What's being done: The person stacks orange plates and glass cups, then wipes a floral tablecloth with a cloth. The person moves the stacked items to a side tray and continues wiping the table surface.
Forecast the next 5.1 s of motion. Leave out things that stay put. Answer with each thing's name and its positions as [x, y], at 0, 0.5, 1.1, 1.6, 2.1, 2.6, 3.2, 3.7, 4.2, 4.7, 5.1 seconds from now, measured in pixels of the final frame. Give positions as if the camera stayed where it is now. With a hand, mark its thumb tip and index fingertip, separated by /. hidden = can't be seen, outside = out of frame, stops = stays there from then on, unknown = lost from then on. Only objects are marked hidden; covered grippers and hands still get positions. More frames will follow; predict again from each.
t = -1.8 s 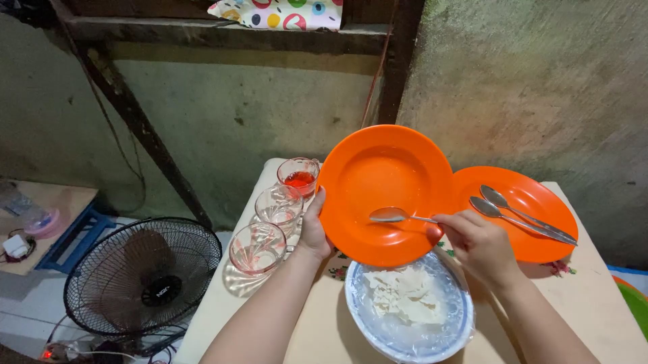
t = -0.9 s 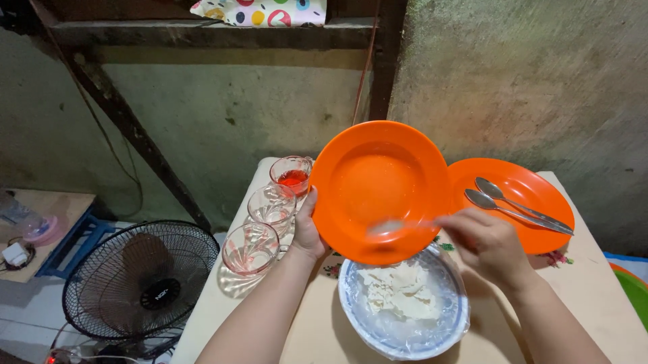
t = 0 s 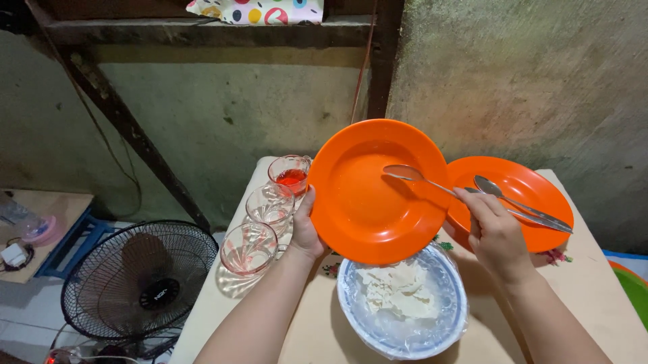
orange plate: [379, 191] [379, 191] [375, 189] [376, 193] [382, 202] [383, 203] [378, 199] stops
metal spoon: [427, 182] [420, 182] [404, 231] [430, 201] [431, 209] [429, 208] [418, 206] stops
metal spoon: [514, 212] [514, 212] [514, 212] [514, 212] [514, 212] [514, 212] [514, 212] [511, 213] [514, 214] [473, 193] [421, 222]
right hand: [479, 209]/[459, 191] [464, 211]/[447, 195] [442, 229]/[428, 224] [471, 216]/[463, 204] [465, 211]/[463, 198] [478, 195]/[482, 186] [530, 208]/[527, 207] [521, 219]/[519, 220] [527, 220]/[524, 222] [486, 207]/[484, 196] [437, 230]/[435, 223]

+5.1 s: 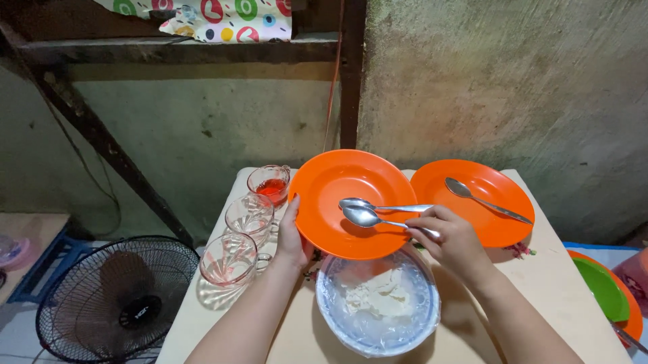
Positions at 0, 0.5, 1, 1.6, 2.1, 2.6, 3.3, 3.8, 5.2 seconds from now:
orange plate: [352, 204] [354, 204] [355, 204] [355, 204] [356, 205] [356, 206] [374, 219] [377, 222] [391, 221]
metal spoon: [388, 208] [391, 210] [392, 209] [392, 209] [393, 208] [393, 209] [412, 231] [412, 235] [424, 234]
metal spoon: [390, 223] [384, 227] [383, 232] [391, 232] [392, 234] [392, 234] [404, 259] [406, 263] [427, 251]
metal spoon: [486, 203] [486, 203] [486, 203] [486, 203] [487, 203] [484, 186] [426, 198] [418, 211] [432, 215]
left hand: [297, 196]/[311, 187] [298, 197]/[314, 190] [298, 196]/[315, 190] [299, 194]/[318, 192] [299, 195]/[318, 193] [299, 195]/[319, 194] [313, 198]/[333, 198] [316, 199]/[336, 199] [318, 198]/[344, 203]
right hand: [410, 231]/[407, 224] [406, 234]/[402, 229] [407, 235]/[401, 231] [483, 187]/[479, 182] [496, 207]/[496, 203] [499, 196]/[496, 189] [458, 210]/[447, 202] [449, 218]/[435, 213] [460, 198]/[449, 201]

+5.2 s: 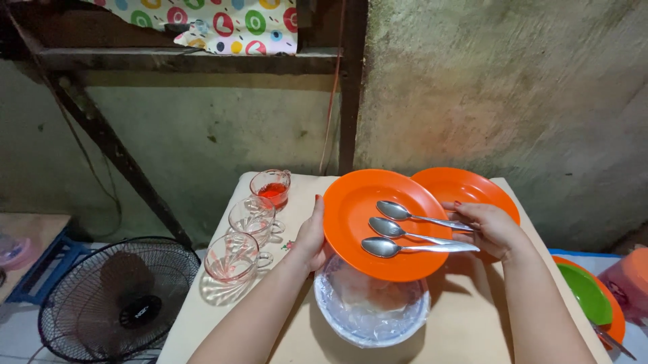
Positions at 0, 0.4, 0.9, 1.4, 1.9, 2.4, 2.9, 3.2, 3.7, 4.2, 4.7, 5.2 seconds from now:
orange plate: [387, 224] [418, 223] [449, 209] [463, 203] [469, 202] [471, 204] [469, 205] [472, 204] [462, 203] [421, 206] [411, 208] [412, 207]
orange plate: [467, 198] [467, 198] [467, 198] [467, 198] [467, 198] [467, 198] [467, 198] [474, 209] [464, 208] [423, 212] [411, 214] [410, 212]
metal spoon: [417, 237] [449, 238] [475, 227] [484, 219] [483, 217] [480, 214] [470, 207] [471, 204] [462, 205] [425, 205] [416, 206] [412, 205]
metal spoon: [418, 249] [450, 249] [475, 236] [483, 226] [484, 225] [479, 221] [468, 208] [470, 207] [461, 206] [423, 207] [415, 209] [414, 211]
metal spoon: [424, 218] [455, 221] [482, 213] [493, 208] [491, 208] [486, 205] [474, 200] [476, 199] [465, 198] [429, 199] [422, 200] [419, 198]
left hand: [318, 201]/[342, 207] [348, 186]/[375, 197] [382, 166]/[401, 190] [400, 160]/[420, 180] [413, 161]/[415, 185] [413, 166]/[417, 192] [411, 166]/[418, 192] [423, 160]/[423, 190] [415, 160]/[411, 186] [360, 165]/[365, 186] [330, 187]/[336, 201] [314, 196]/[327, 198]
right hand: [451, 203]/[441, 206] [488, 206]/[474, 208] [512, 205]/[502, 203] [520, 202]/[513, 200] [521, 205]/[514, 204] [516, 202]/[510, 201] [513, 203]/[508, 202] [508, 202]/[510, 197] [499, 201]/[503, 197] [466, 208]/[468, 198] [456, 210]/[448, 193] [430, 212]/[425, 208]

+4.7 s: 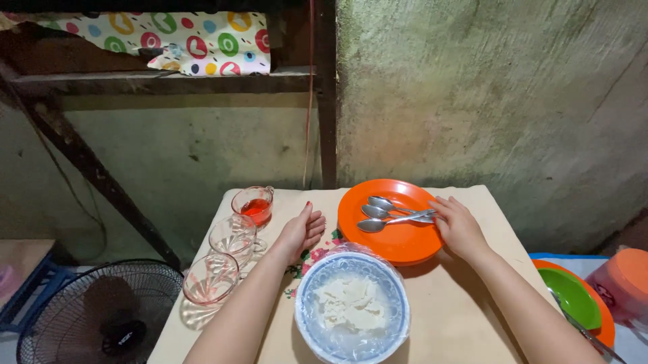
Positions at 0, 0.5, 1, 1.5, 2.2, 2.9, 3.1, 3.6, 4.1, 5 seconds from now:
metal spoon: [397, 220] [397, 221] [397, 223] [397, 216] [405, 211] stops
left hand: [311, 202]/[319, 215] [295, 212]/[310, 213] [301, 215]/[317, 216] [304, 215]/[320, 217] [304, 215]/[322, 218] [304, 215]/[322, 218] [304, 216]/[320, 219] [282, 210]/[294, 207] [181, 259]/[179, 247] [185, 275]/[199, 273]
right hand: [438, 220]/[429, 203] [414, 222]/[408, 218] [414, 225]/[414, 221] [414, 223]/[413, 218] [421, 216]/[422, 213] [427, 213]/[428, 210] [423, 214]/[425, 209] [360, 231]/[349, 220] [280, 260]/[273, 252] [271, 286]/[262, 281]

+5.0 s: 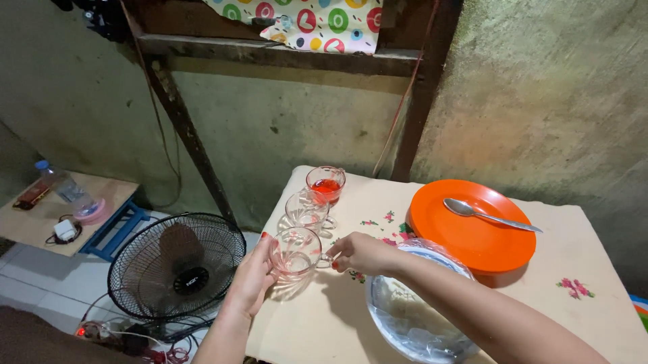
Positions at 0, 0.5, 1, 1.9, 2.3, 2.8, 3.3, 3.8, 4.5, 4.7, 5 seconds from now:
empty glass cup: [296, 255] [365, 219] [452, 212] stops
empty glass cup: [307, 212] [307, 212] [307, 212] [307, 212] [307, 212] [307, 212] [307, 212] [311, 220] [408, 195] [466, 201] [497, 217]
left hand: [267, 237]/[274, 238] [337, 202]/[341, 200] [452, 178]/[444, 186] [443, 185]/[432, 195] [434, 185]/[422, 194] [330, 173]/[314, 167] [287, 192]/[282, 194] [290, 189]/[296, 212] [387, 176]/[391, 186] [438, 183]/[445, 206] [478, 204]/[477, 208]
right hand: [339, 264]/[328, 258] [404, 234]/[397, 229] [490, 229]/[481, 223] [485, 228]/[480, 208] [488, 229]/[489, 205] [426, 228]/[417, 203] [346, 235]/[342, 223] [339, 235]/[339, 230] [445, 207]/[439, 202] [506, 207]/[502, 207] [536, 226]/[528, 220]

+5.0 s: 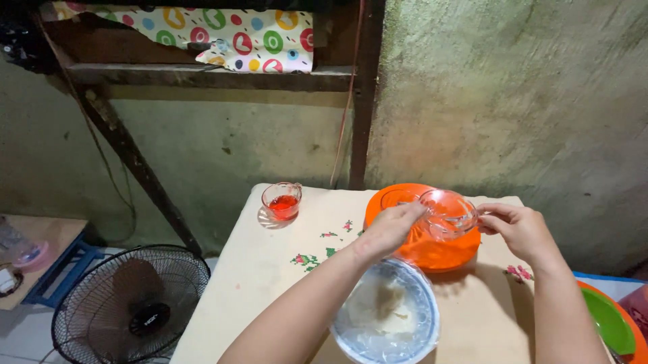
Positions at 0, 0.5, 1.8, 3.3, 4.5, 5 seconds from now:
empty glass cup: [446, 215] [449, 231] [440, 230] [443, 225] stops
glass cup with red drink: [281, 202] [281, 202] [281, 202] [281, 202] [283, 204] [295, 200]
left hand: [423, 205]/[426, 209] [437, 229]/[419, 247] [398, 211]/[386, 195] [346, 198]/[327, 188] [264, 196]/[263, 201] [284, 199]/[276, 189]
right hand: [482, 218]/[475, 214] [478, 228]/[471, 223] [478, 223]/[468, 215] [423, 215]/[419, 201] [299, 201]/[305, 194] [315, 202]/[318, 195]

